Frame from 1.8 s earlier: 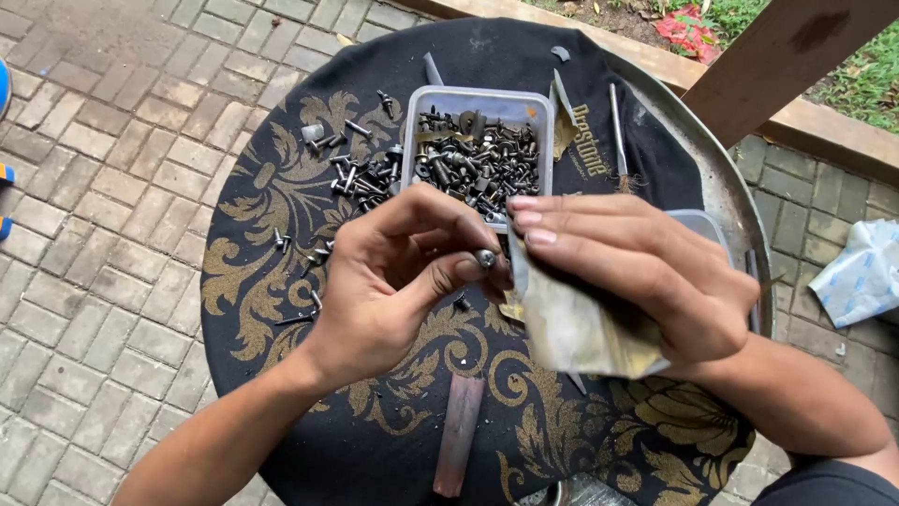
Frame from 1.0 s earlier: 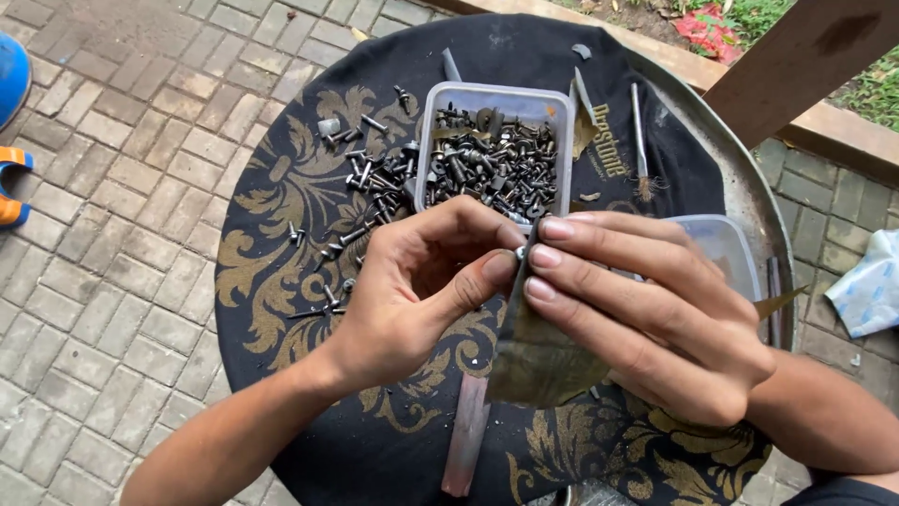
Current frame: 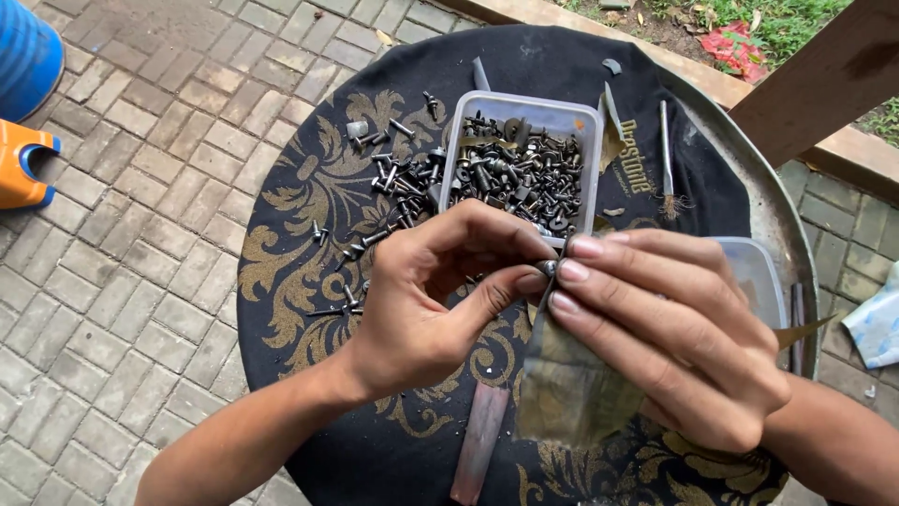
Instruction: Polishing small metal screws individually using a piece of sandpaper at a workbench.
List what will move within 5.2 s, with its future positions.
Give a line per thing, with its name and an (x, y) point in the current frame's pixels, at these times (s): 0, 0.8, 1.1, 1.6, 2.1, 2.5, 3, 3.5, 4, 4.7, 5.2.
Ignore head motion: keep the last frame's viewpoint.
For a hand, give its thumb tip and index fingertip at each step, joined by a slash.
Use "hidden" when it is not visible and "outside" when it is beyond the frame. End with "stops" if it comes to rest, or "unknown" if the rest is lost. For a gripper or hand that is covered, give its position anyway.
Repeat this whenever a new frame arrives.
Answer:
small metal screw: (548, 268) (554, 276) (555, 280) (556, 281) (556, 284) (551, 287) (548, 274) (551, 270) (544, 278) (553, 288) (553, 289)
worn piece of sandpaper: (587, 368) (589, 383) (609, 377) (584, 394) (582, 402) (589, 393) (628, 376) (619, 381) (630, 383) (631, 401) (635, 406)
left hand: (538, 278)/(543, 252) (544, 286)/(548, 264) (549, 288)/(549, 268) (546, 286)/(552, 266) (540, 285)/(548, 273) (536, 289)/(548, 272) (539, 273)/(547, 268) (543, 282)/(547, 263) (541, 295)/(543, 273) (542, 289)/(541, 283) (539, 287)/(537, 278)
right hand: (604, 359)/(560, 300) (576, 359)/(553, 311) (587, 328)/(576, 287) (578, 361)/(555, 316) (570, 359)/(551, 328) (567, 358)/(557, 316) (580, 337)/(578, 283) (605, 333)/(579, 288) (605, 341)/(585, 293) (593, 345)/(578, 317) (609, 346)/(596, 328)

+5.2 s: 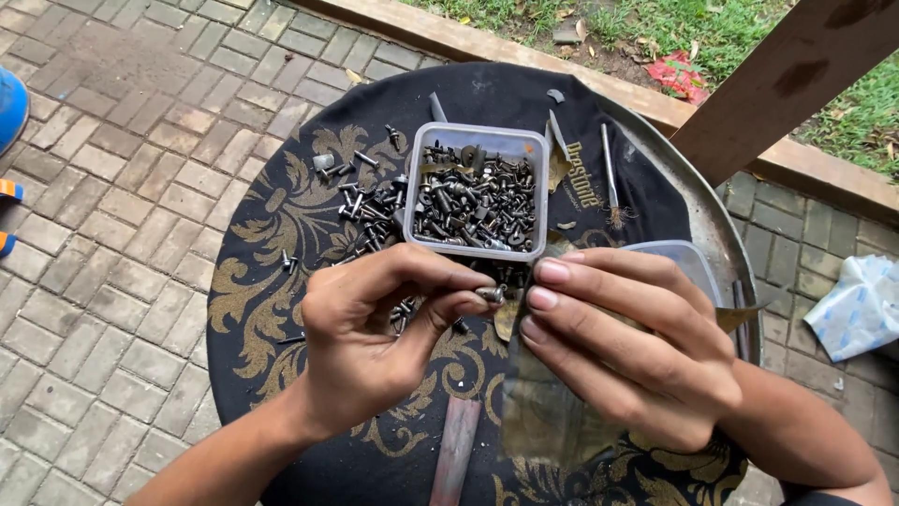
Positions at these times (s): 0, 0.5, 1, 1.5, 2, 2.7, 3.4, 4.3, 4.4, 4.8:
worn piece of sandpaper: (565, 391) (537, 373) (532, 384) (528, 379) (515, 387) (547, 389) (526, 395) (553, 388) (555, 388) (560, 374)
left hand: (478, 293)/(475, 285) (482, 290)/(477, 274) (490, 294)/(483, 285) (486, 294)/(482, 289) (490, 291)/(485, 287) (488, 296)/(479, 295) (491, 293)/(492, 297) (504, 311)/(509, 291) (502, 313)/(509, 290) (487, 291)/(486, 272)
right hand: (541, 340)/(527, 325) (515, 323)/(494, 317) (506, 334)/(494, 333) (517, 317)/(498, 315) (501, 327)/(486, 325) (532, 329)/(517, 319) (510, 341)/(498, 339) (537, 343)/(516, 305) (543, 341)/(521, 303) (537, 345)/(518, 302)

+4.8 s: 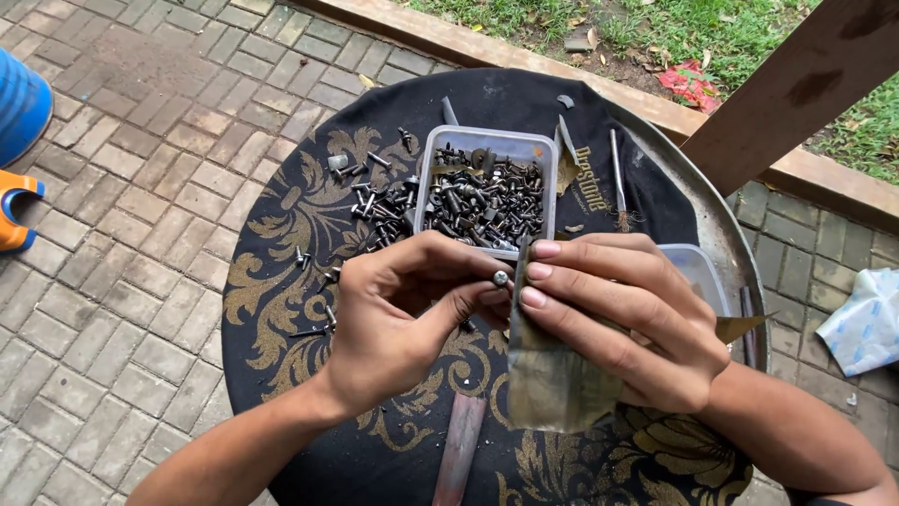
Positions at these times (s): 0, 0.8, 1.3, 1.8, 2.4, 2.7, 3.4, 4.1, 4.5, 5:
small metal screw: (500, 278) (509, 291) (508, 287) (510, 289) (508, 293) (508, 291) (511, 297) stops
worn piece of sandpaper: (565, 365) (551, 375) (545, 374) (545, 380) (549, 372) (541, 382) (545, 389) (561, 394) (558, 387) (547, 392)
left hand: (496, 287)/(496, 269) (504, 306)/(508, 285) (500, 302)/(507, 282) (504, 306)/(506, 290) (506, 311)/(506, 293) (504, 307)/(497, 291) (503, 308)/(499, 295) (507, 314)/(503, 298) (501, 311)/(506, 304) (501, 307)/(506, 300)
right hand: (543, 337)/(526, 295) (540, 339)/(515, 305) (531, 333)/(512, 307) (517, 345)/(507, 316) (537, 333)/(519, 299) (507, 338)/(503, 329) (508, 327)/(510, 338) (528, 350)/(520, 337) (523, 332)/(518, 323) (516, 329)/(507, 338)

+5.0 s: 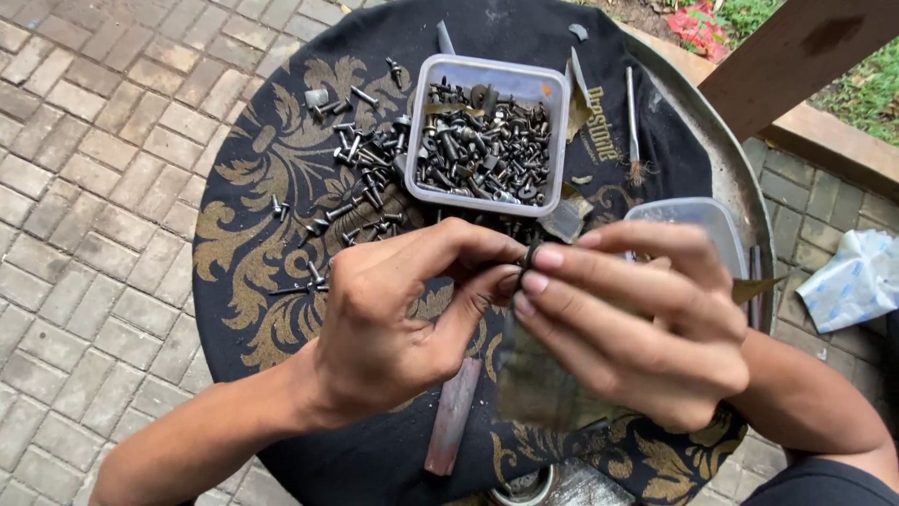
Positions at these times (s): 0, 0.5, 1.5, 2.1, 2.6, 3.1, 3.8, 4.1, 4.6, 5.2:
small metal screw: (523, 263) (522, 261) (515, 249) (512, 225) (508, 232) (512, 250) (520, 265) stops
worn piece of sandpaper: (559, 365) (564, 358) (627, 275) (638, 274) (567, 339) (561, 351) (574, 363) (567, 382) (573, 380) (563, 387)
left hand: (508, 269)/(513, 261) (505, 272)/(515, 265) (501, 249)/(504, 265) (509, 247)/(512, 237) (501, 248)/(504, 256) (500, 257)/(501, 273) (503, 276)/(509, 287) (504, 264)/(511, 275) stops
right hand: (525, 294)/(515, 304) (530, 307)/(524, 293) (571, 269)/(535, 226) (603, 276)/(549, 205) (529, 303)/(520, 269) (540, 318)/(513, 283) (544, 302)/(525, 285) (538, 319)/(515, 306) (533, 304)/(522, 288) (529, 311)/(512, 303)

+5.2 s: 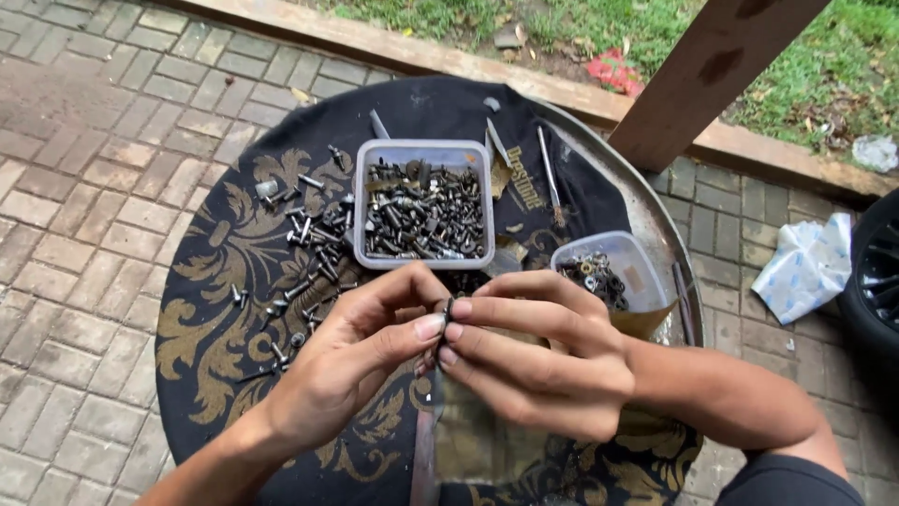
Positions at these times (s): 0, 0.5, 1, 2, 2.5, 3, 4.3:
small metal screw: (445, 318) (443, 309) (440, 299) (437, 293) (445, 306) (437, 303) (431, 299)
worn piece of sandpaper: (492, 424) (497, 398) (484, 410) (491, 380) (485, 408) (482, 412) (510, 412)
left hand: (432, 321)/(442, 328) (427, 313)/(437, 323) (428, 301)/(440, 323) (426, 298)/(432, 317) (430, 310)/(443, 329) (423, 306)/(438, 324) (418, 305)/(434, 303)
right hand: (456, 361)/(441, 357) (467, 337)/(447, 325) (452, 346)/(436, 342) (460, 323)/(447, 313) (458, 351)/(447, 340) (450, 352)/(437, 353) (484, 353)/(457, 340)

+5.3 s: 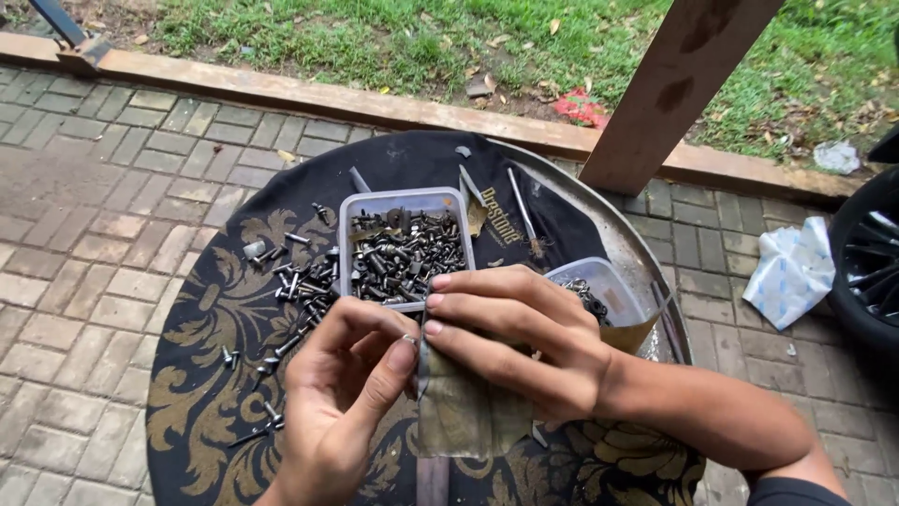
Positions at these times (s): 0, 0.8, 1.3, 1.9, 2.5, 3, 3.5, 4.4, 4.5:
small metal screw: (417, 339) (411, 319) (420, 334) (417, 319) (407, 318) (417, 321) (416, 326) (415, 319) (415, 318)
worn piece of sandpaper: (475, 401) (484, 377) (493, 368) (483, 345) (479, 342) (469, 343) (464, 351) (474, 343) (477, 341)
left hand: (407, 352)/(408, 348) (411, 328)/(416, 344) (418, 332)/(422, 341) (413, 326)/(413, 326) (404, 321)/(408, 335) (411, 320)/(408, 344) (413, 318)/(409, 353) (402, 326)/(412, 327) (408, 329)/(413, 335)
right hand: (480, 377)/(429, 330) (468, 350)/(427, 319) (464, 366)/(433, 323) (446, 344)/(424, 302) (443, 343)/(421, 309) (433, 345)/(425, 309) (437, 364)/(428, 315) (443, 345)/(423, 305) (443, 346)/(422, 310)

